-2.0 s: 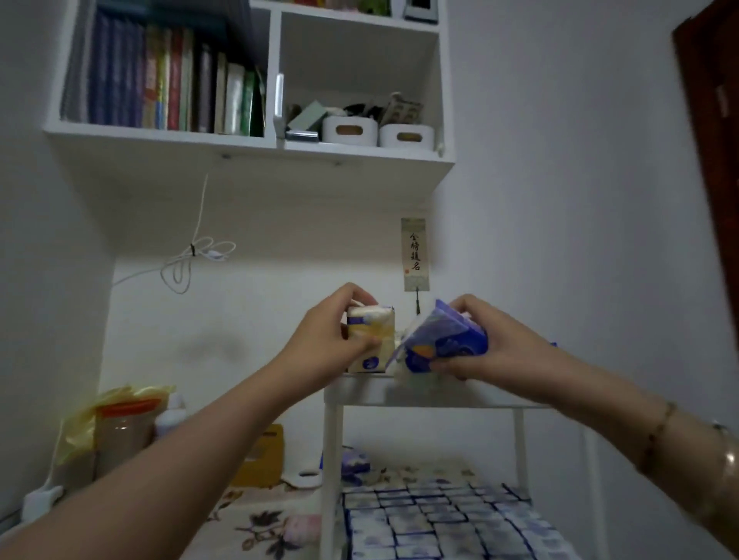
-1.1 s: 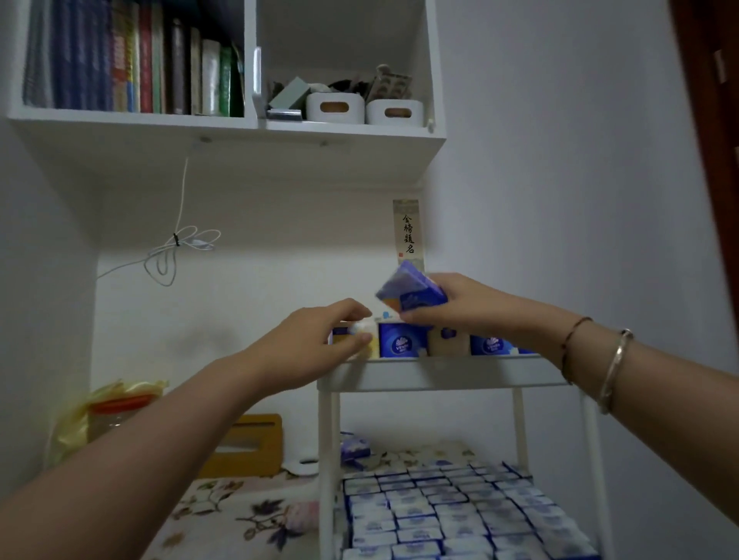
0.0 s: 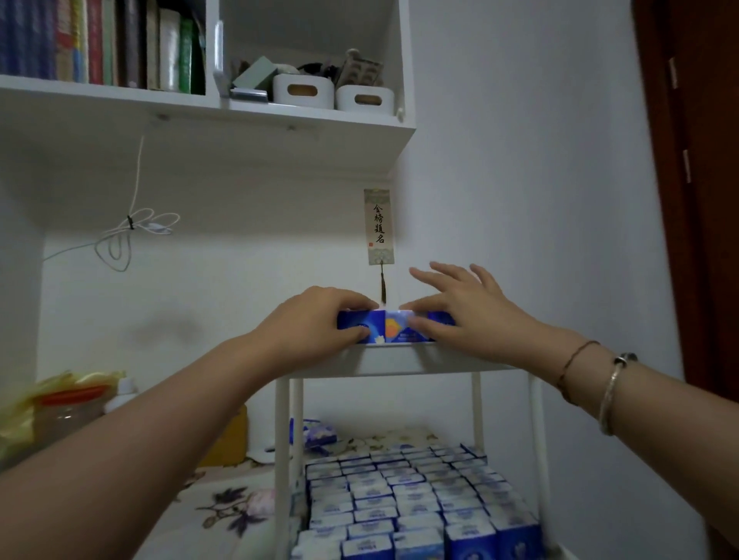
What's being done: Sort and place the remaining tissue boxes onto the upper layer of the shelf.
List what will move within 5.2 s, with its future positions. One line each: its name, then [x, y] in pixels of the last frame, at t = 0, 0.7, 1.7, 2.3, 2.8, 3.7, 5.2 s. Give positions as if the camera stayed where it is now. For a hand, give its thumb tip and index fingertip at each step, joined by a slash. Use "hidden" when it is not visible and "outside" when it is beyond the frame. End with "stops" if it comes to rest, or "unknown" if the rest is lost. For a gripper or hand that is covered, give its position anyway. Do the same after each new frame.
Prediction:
lavender tissue pack: hidden hidden [313, 437] [310, 448] [321, 412] [355, 406] [451, 325]
mint green tissue pack: hidden hidden [280, 429] [277, 440] [276, 440] [330, 392] [488, 324]
left hand: [372, 326]/[379, 297] [248, 398]/[264, 390] [279, 453]/[282, 439] [281, 450]/[275, 429] [273, 435]/[279, 422] [361, 396]/[339, 371] [450, 312]/[443, 308]
right hand: [406, 320]/[399, 306] [360, 440]/[358, 448] [308, 454]/[311, 416] [306, 461]/[304, 444] [324, 420]/[325, 420] [342, 423]/[335, 366] [489, 322]/[465, 297]

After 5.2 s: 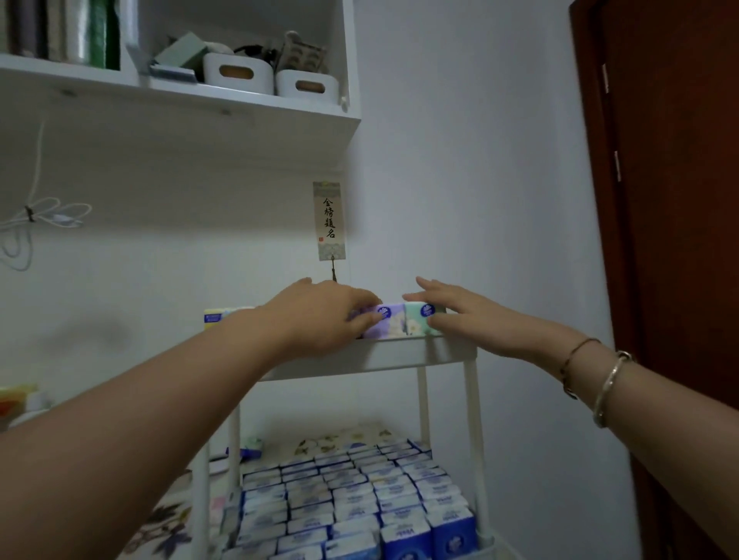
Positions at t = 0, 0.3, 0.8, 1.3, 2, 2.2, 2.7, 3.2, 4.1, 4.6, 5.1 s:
mint green tissue pack: hidden hidden [197, 458] [236, 457] [266, 456] [256, 437] [195, 454] [151, 451] [232, 341] [363, 236] [363, 250]
light blue floral tissue pack: hidden hidden hidden hidden [318, 463] [309, 458] [284, 442] [255, 424] [289, 348] [401, 262] [400, 275]
blue, pink and yellow tissue pack: hidden hidden hidden hidden hidden hidden [254, 497] [257, 418] [331, 327] [469, 250] [425, 299]
left hand: [382, 307]/[378, 304] [344, 319]/[355, 285] [148, 394]/[158, 378] [237, 428]/[241, 417] [269, 457]/[266, 434] [262, 433]/[261, 432] [221, 447]/[198, 457] [193, 434]/[166, 453] [293, 325]/[290, 326] [388, 244]/[380, 240] [380, 260]/[374, 256]
right hand: [423, 317]/[401, 292] [425, 359]/[401, 345] [321, 431]/[321, 440] [300, 463]/[345, 437] [313, 478]/[311, 458] [283, 473]/[290, 465] [273, 478]/[260, 485] [251, 432]/[256, 419] [310, 321]/[293, 314] [485, 233]/[482, 234] [429, 296]/[435, 294]

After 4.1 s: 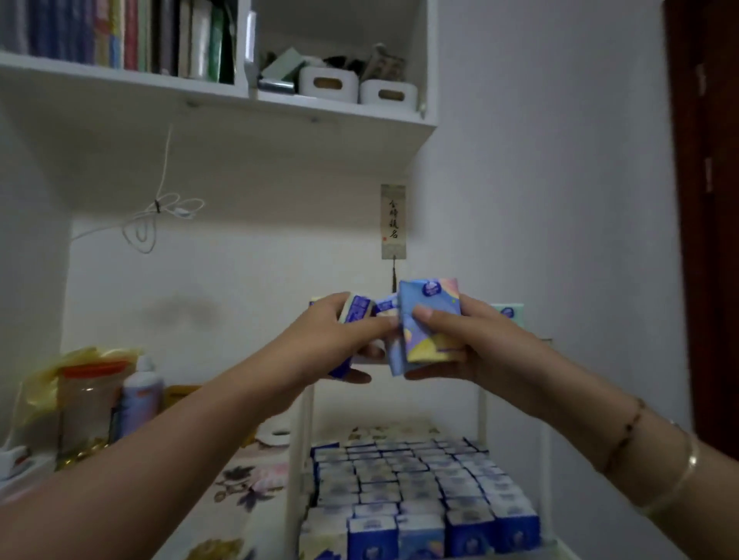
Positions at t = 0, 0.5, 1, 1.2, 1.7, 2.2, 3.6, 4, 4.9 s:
mint green tissue pack: [352, 323] [455, 240] [447, 253] [440, 250] [450, 251] [473, 257] [517, 261] [531, 313] [532, 313]
light blue floral tissue pack: [391, 335] [486, 266] [480, 278] [475, 276] [486, 270] [533, 302] hidden hidden hidden
blue, pink and yellow tissue pack: [431, 320] [550, 258] [496, 303] hidden hidden hidden hidden hidden hidden
left hand: [398, 315]/[390, 316] [477, 248]/[467, 245] [462, 263]/[455, 258] [457, 263]/[453, 257] [469, 258]/[460, 252] [498, 260]/[478, 262] [539, 287]/[534, 261] [544, 307]/[512, 313] [468, 329]/[488, 332]
right hand: [414, 313]/[395, 306] [569, 243]/[564, 244] [500, 300]/[507, 299] [486, 306]/[498, 305] [497, 240]/[484, 243] [547, 287]/[547, 283] [527, 239]/[512, 244] [534, 280]/[524, 275] [521, 357]/[499, 345]

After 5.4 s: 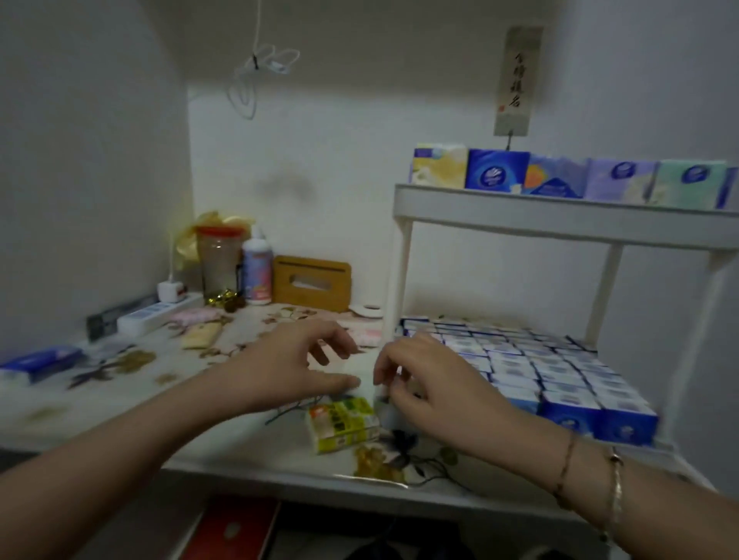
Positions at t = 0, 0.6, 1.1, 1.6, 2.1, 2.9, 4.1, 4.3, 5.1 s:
lime green tissue pack: [342, 423] [359, 374] [592, 322] [612, 361] hidden hidden hidden hidden hidden
pink tissue pack: [365, 335] [365, 335] [365, 335] [365, 335] [365, 335] [365, 335] [365, 335] [365, 335] [293, 232]
cream yellow tissue pack: [202, 335] [202, 335] [202, 335] [202, 335] [202, 335] [202, 335] [226, 321] [242, 326] [290, 298]
pink tissue pack: [199, 315] [199, 315] [199, 315] [199, 315] [199, 315] [199, 315] [212, 310] [225, 317] [275, 302]
left hand: [361, 377]/[361, 352] [372, 398]/[373, 353] [494, 347]/[492, 322] [486, 351]/[478, 345] [469, 342]/[475, 337] [206, 364]/[217, 373] [232, 323]/[215, 311] [247, 334]/[234, 322] [295, 302]/[287, 313]
right hand: [393, 377]/[378, 382] [370, 351]/[375, 342] [598, 319]/[586, 286] [604, 346]/[627, 321] [602, 349]/[603, 372] [243, 339]/[232, 351] [292, 330]/[289, 318] [307, 328]/[307, 311] [298, 225]/[295, 217]

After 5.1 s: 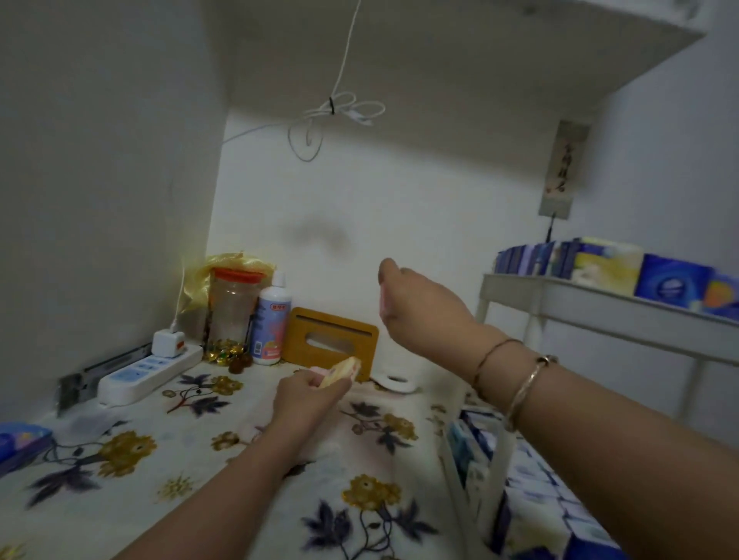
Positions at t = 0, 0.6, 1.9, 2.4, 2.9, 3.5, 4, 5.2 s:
pink tissue pack: [383, 303] [512, 241] hidden hidden hidden hidden hidden hidden
cream yellow tissue pack: [341, 372] [464, 241] [487, 269] [511, 230] [543, 239] [536, 258] [529, 253] [529, 253]
pink tissue pack: [318, 373] hidden hidden hidden hidden [523, 240] [555, 203] [570, 250]
left hand: [349, 378]/[334, 389] [466, 243]/[450, 260] [494, 257]/[476, 278] [517, 224]/[512, 238] [544, 254]/[528, 244] [519, 251]/[513, 254] [543, 232]/[501, 209] [511, 267]/[546, 255]
right hand: [386, 294]/[382, 284] [505, 248]/[500, 215] [510, 270]/[509, 265] [509, 220]/[488, 217] [535, 236]/[515, 222] [522, 250]/[510, 253] [538, 206]/[518, 200] [536, 209]/[531, 259]

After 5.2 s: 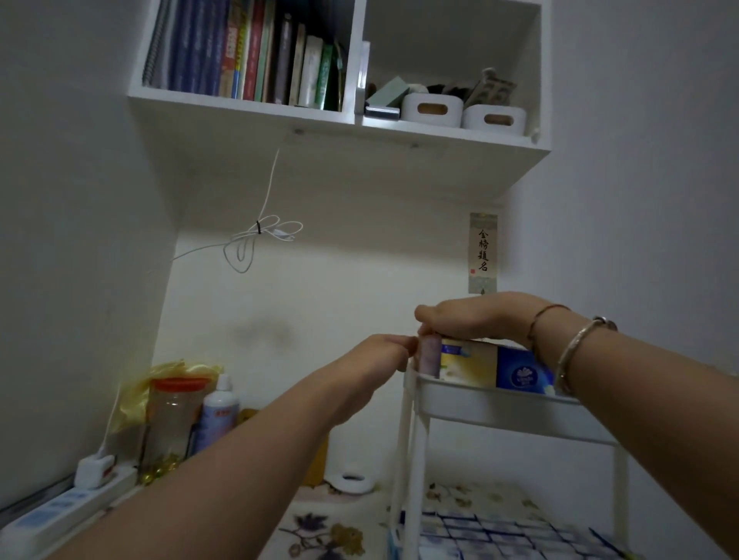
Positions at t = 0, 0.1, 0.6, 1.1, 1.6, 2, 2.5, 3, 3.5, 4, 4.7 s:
pink tissue pack: [430, 352] [428, 353] [401, 366] [401, 366] [401, 366] [401, 366] hidden hidden hidden hidden hidden
blue tissue pack with rainbow swirl: hidden hidden hidden outside outside [223, 390] [638, 283] outside outside outside outside
left hand: [400, 366]/[430, 351] [397, 366]/[425, 355] [178, 450]/[201, 442] outside outside [191, 386]/[205, 392] [559, 270]/[567, 275] [689, 386]/[658, 368] [697, 438]/[738, 392] outside outside
right hand: [413, 312]/[423, 354] [413, 306]/[420, 337] [235, 380]/[234, 385] outside outside/[67, 549] [245, 379]/[254, 364] [673, 256]/[686, 264] outside outside outside/[718, 555] outside

